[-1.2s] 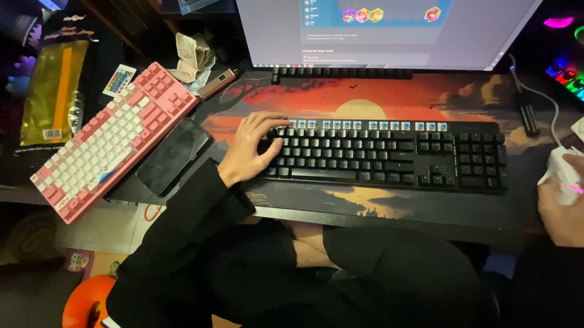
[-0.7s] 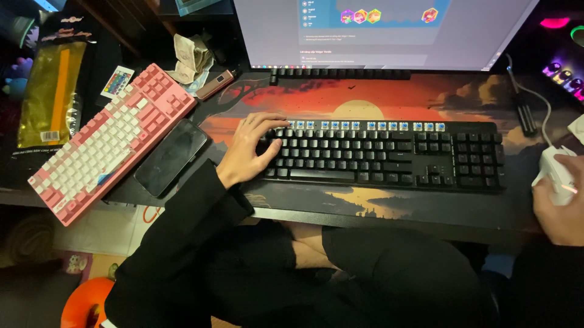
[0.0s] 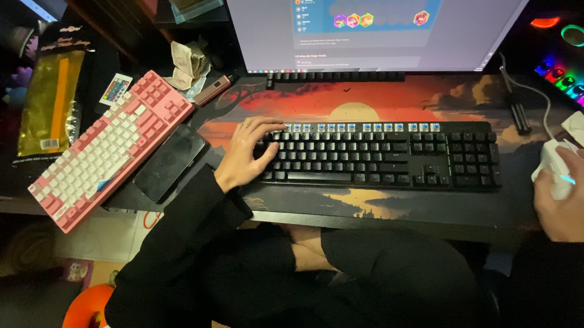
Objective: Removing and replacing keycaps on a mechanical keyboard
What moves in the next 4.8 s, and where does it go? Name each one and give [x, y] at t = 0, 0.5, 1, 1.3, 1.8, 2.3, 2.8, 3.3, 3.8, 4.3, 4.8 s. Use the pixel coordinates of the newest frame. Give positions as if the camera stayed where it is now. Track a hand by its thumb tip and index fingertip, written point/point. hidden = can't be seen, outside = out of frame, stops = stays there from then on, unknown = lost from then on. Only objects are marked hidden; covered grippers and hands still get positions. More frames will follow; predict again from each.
white wired computer mouse: [557, 168] [564, 171] [568, 174] stops
left hand: [278, 143]/[286, 130] [279, 141]/[282, 128] [470, 285]/[466, 262] [477, 262]/[466, 262] [464, 245]/[454, 251] [458, 242]/[445, 248] [466, 240]/[455, 243] [464, 241]/[453, 248] [469, 250]/[461, 256] [472, 249]/[456, 255] [471, 246]/[455, 250]
right hand: [544, 172]/[559, 150] [554, 176]/[571, 150] [559, 178]/[573, 157] [557, 181]/[575, 157] [561, 176]/outside [559, 180]/outside stops

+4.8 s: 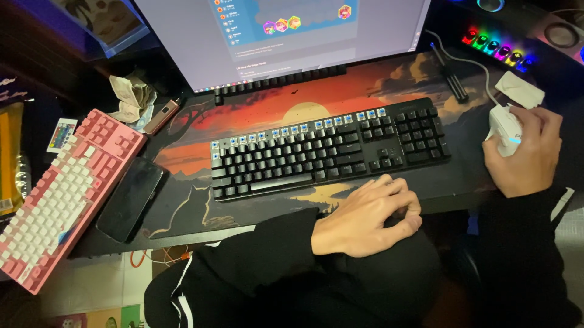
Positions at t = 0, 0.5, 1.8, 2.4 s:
right hand: [496, 138]/[512, 110] [496, 140]/[514, 111] [494, 139]/[504, 112] [488, 142]/[492, 118]

